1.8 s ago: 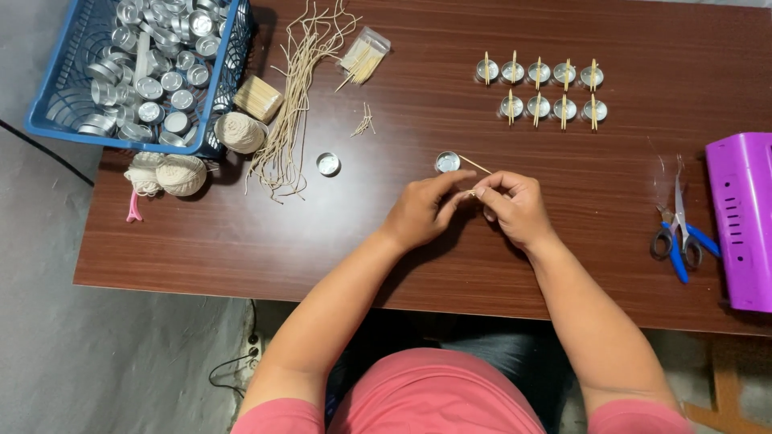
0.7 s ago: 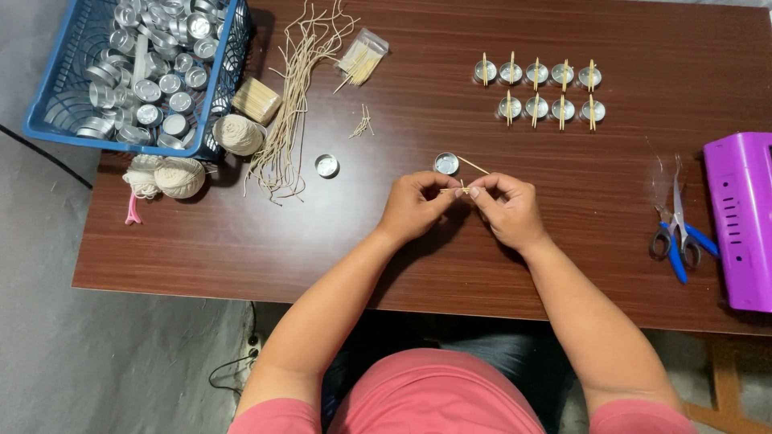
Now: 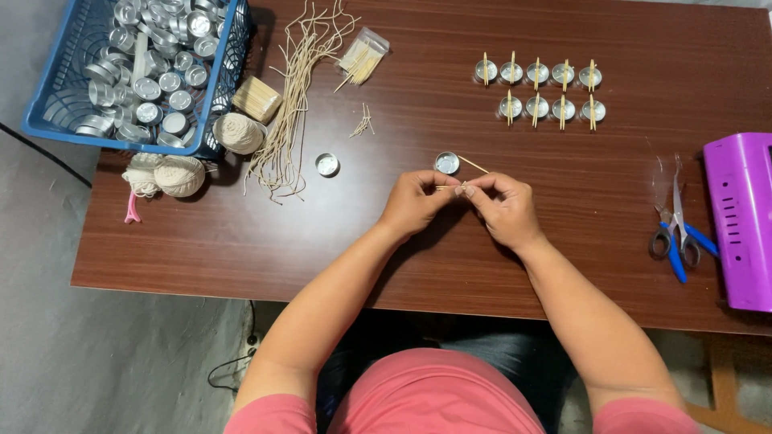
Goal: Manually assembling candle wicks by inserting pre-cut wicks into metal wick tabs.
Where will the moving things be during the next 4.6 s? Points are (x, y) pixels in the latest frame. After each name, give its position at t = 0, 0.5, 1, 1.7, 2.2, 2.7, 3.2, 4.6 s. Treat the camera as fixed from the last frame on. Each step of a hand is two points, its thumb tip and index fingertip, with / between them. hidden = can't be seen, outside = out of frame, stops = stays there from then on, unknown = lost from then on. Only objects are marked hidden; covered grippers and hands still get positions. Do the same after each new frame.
toothpick pair clamping a wick: (458, 187) (463, 181) (464, 193) (464, 193) (468, 182) (469, 180) (464, 169) (447, 164)
left hand: (458, 187)/(458, 181) (451, 182)/(457, 179) (459, 198)/(462, 198) (461, 195)/(467, 194) (461, 185)/(466, 192) (466, 194)/(469, 191) (459, 186)/(463, 183) (433, 171)/(432, 169)
right hand: (467, 188)/(465, 184) (476, 183)/(473, 179) (472, 187)/(470, 186) (469, 187)/(468, 188) (469, 186)/(462, 178) (472, 183)/(470, 183) (475, 180)/(475, 172) (449, 183)/(449, 190)

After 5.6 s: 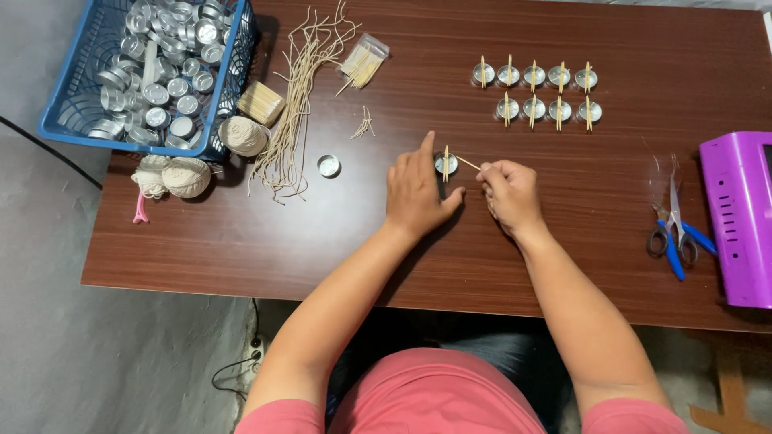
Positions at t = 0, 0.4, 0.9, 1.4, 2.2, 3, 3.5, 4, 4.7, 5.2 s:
small metal tealight cup: (446, 164) (446, 162) (479, 114) (482, 109) stops
toothpick pair clamping a wick: (446, 164) (446, 161) (477, 113) stops
wooden toothpick: (470, 164) (476, 165) hidden hidden (468, 165) (430, 160) (431, 159) (437, 164) (431, 165) (438, 166)
left hand: (457, 193)/(429, 134) (450, 175)/(428, 126) (482, 129)/(456, 80) (486, 118)/(457, 78) (424, 156)/(427, 142) (436, 165)/(439, 162) (431, 168)/(435, 164) (436, 171)/(439, 169) (435, 171)/(431, 176) (438, 174)/(435, 177)
right hand: (483, 168)/(478, 178) (503, 159)/(494, 170) (562, 139)/(548, 147) (562, 138)/(548, 151) (479, 174)/(478, 170) (453, 177)/(453, 176) (662, 154)/(658, 148) (656, 152)/(658, 160) (590, 159)/(584, 153) (659, 181)/(654, 188)

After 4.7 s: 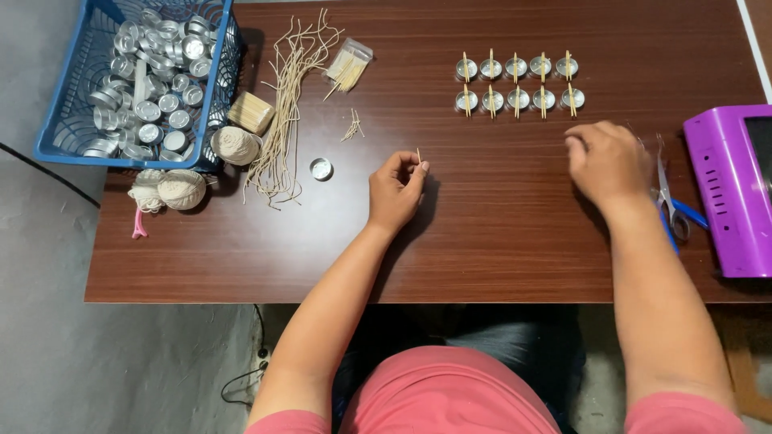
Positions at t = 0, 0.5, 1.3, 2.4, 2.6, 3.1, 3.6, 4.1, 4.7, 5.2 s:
thin wire piece: hidden hidden hidden (463, 146) (463, 148) (438, 174) (439, 174) (439, 172) (523, 151) (575, 160)
left hand: (423, 164)/(420, 169) (428, 166)/(425, 169) (427, 166)/(424, 170) (435, 171)/(432, 161) (431, 166)/(429, 159) (431, 166)/(426, 158) (438, 172)/(433, 162) (440, 177)/(435, 166) (428, 166)/(420, 161) (430, 168)/(422, 167)
right hand: (576, 142)/(570, 137) (647, 159)/(642, 167) (674, 154)/(662, 161) (454, 165)/(449, 161) (451, 168)/(446, 162) (449, 170)/(445, 166) (449, 172)/(444, 165) (445, 173)/(441, 164) (534, 158)/(531, 146) (590, 173)/(592, 172)

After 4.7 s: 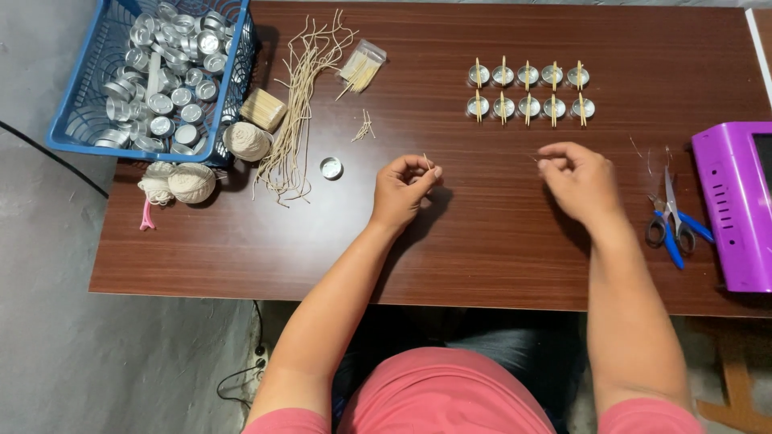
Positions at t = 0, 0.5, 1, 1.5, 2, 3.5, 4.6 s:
wooden toothpick: (428, 162) (433, 164) (437, 173) (444, 166) (450, 159) (456, 157) (459, 152)
wooden toothpick: (344, 92) (344, 92) (344, 92) (344, 92) (344, 92) (440, 157) (452, 161)
thin wire piece: (536, 159) (586, 170) stops
left hand: (440, 171)/(432, 165) (442, 173)/(434, 172) (448, 181)/(441, 174) (445, 176)/(442, 167) (335, 102)/(330, 99) (432, 175)/(435, 176) (353, 132)/(348, 128)
right hand: (544, 167)/(542, 154) (599, 184)/(601, 183) (451, 185)/(442, 174) (449, 187)/(439, 183) (448, 169)/(441, 172) (447, 169)/(438, 168) (452, 162)/(446, 165)

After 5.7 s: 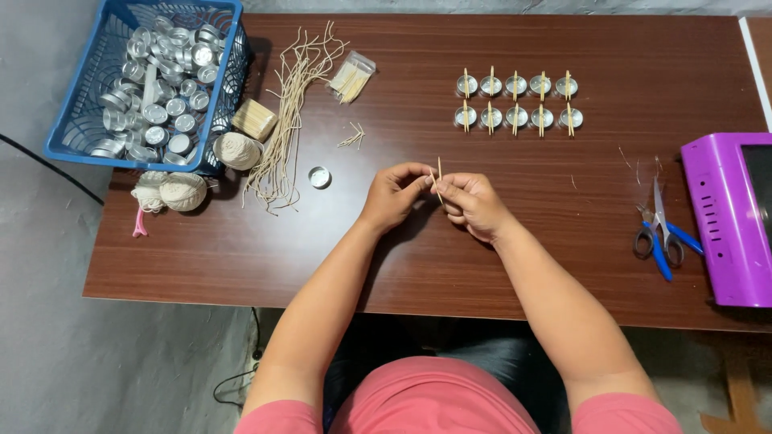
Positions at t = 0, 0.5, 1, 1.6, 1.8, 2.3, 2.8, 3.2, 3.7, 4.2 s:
left hand: (431, 175)/(433, 168) (429, 176)/(431, 169) (431, 180)/(435, 172) (432, 182)/(438, 171) (434, 183)/(440, 170) (419, 164)/(423, 157) (421, 173)/(420, 159) (426, 175)/(422, 162) (434, 187)/(432, 159) (434, 186)/(435, 169)

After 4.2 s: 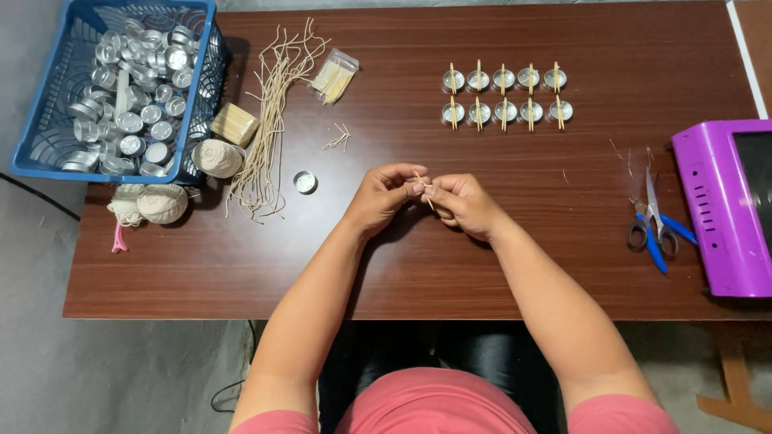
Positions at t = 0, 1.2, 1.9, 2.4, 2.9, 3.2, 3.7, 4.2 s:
wooden toothpick: (426, 194) (423, 180) (425, 177) (423, 178) (421, 172) (423, 174) (424, 184) (425, 187)
right hand: (425, 187)/(428, 201) (434, 189)/(434, 206) (432, 186)/(430, 203) (429, 183)/(432, 206) stops

